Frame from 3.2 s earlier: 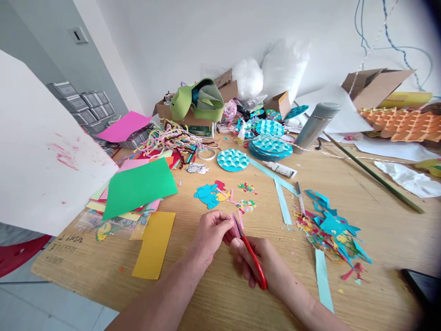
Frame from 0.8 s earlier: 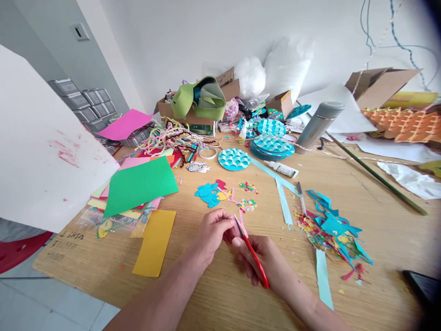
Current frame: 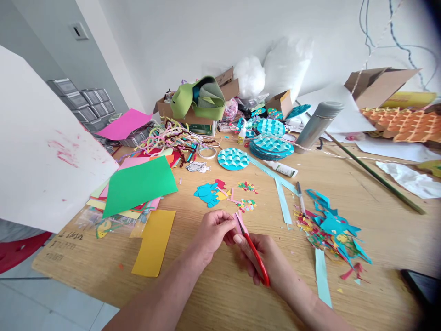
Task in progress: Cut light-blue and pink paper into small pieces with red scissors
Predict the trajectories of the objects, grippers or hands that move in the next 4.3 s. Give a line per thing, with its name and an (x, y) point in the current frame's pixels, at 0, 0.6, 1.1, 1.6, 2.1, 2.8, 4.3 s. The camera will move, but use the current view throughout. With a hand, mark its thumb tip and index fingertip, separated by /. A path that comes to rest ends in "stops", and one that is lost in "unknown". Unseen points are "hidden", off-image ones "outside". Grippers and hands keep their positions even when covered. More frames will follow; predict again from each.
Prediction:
small pink paper strip: (237, 220) (229, 216) stops
left hand: (239, 221)/(235, 228) (232, 211)/(230, 219) (227, 209)/(224, 212) (229, 208)/(226, 213) stops
right hand: (232, 233)/(237, 254) (239, 228)/(235, 259) (233, 233)/(237, 263) (230, 238)/(237, 267) (229, 240)/(236, 267) (228, 241)/(239, 266) (225, 240)/(245, 263)

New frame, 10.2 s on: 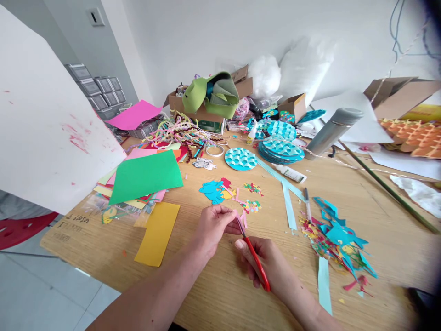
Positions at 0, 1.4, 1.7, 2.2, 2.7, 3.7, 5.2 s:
small pink paper strip: (236, 216) (237, 217) (237, 217) (237, 218) (238, 218) (239, 219) (247, 218)
left hand: (241, 212)/(238, 217) (238, 212)/(236, 216) (239, 212)/(236, 216) (239, 214)/(237, 217) (240, 215)/(238, 218) (239, 215)/(237, 218) (249, 220)/(250, 224)

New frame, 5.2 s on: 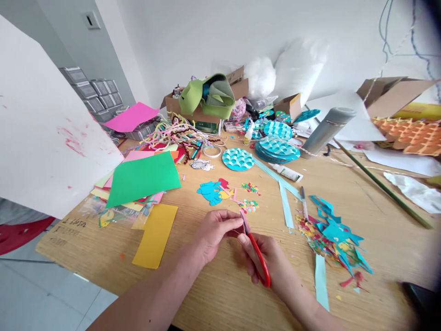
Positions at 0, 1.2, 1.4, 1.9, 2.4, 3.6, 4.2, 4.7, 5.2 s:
red-handled scissors: (256, 248) (250, 254) (250, 254) (254, 253) (255, 250) (263, 247) (272, 238) (273, 236) (261, 248)
small pink paper strip: (243, 218) (237, 219) (237, 219) (240, 218) (240, 219) (236, 215) (241, 227) (242, 222) (228, 210)
left hand: (246, 219)/(247, 223) (237, 214)/(234, 217) (237, 214)/(234, 217) (245, 226)/(244, 220) (243, 229)/(249, 228) (237, 218)/(236, 215) (246, 228)/(247, 227) (249, 227)/(246, 230) (237, 215)/(236, 220)
right hand: (234, 234)/(245, 257) (229, 239)/(243, 261) (229, 239)/(243, 262) (230, 239)/(243, 259) (233, 236)/(243, 259) (239, 234)/(249, 254) (245, 230)/(254, 231) (248, 226)/(250, 233) (239, 240)/(250, 261)

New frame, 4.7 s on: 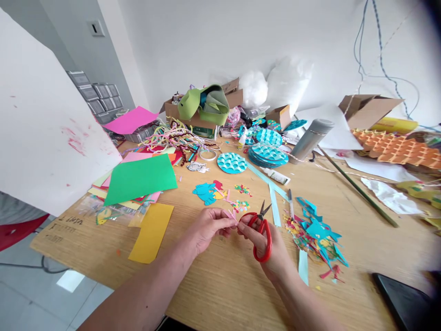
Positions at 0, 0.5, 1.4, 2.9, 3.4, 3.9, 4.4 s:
red-handled scissors: (260, 230) (249, 241) (247, 246) (247, 244) (272, 229) (293, 286) (292, 293)
small pink paper strip: (233, 218) (220, 208) (219, 210) (220, 211) (228, 217) (230, 218) (235, 214)
left hand: (239, 222)/(237, 226) (229, 211)/(228, 216) (227, 216)/(225, 219) (228, 214)/(225, 218) (231, 220)/(229, 225) (229, 222)/(227, 223) (227, 225)/(240, 221)
right hand: (238, 221)/(241, 228) (230, 234)/(240, 254) (228, 239)/(239, 259) (226, 239)/(243, 256) (249, 223)/(264, 241) (267, 272)/(295, 299) (283, 286)/(293, 286)

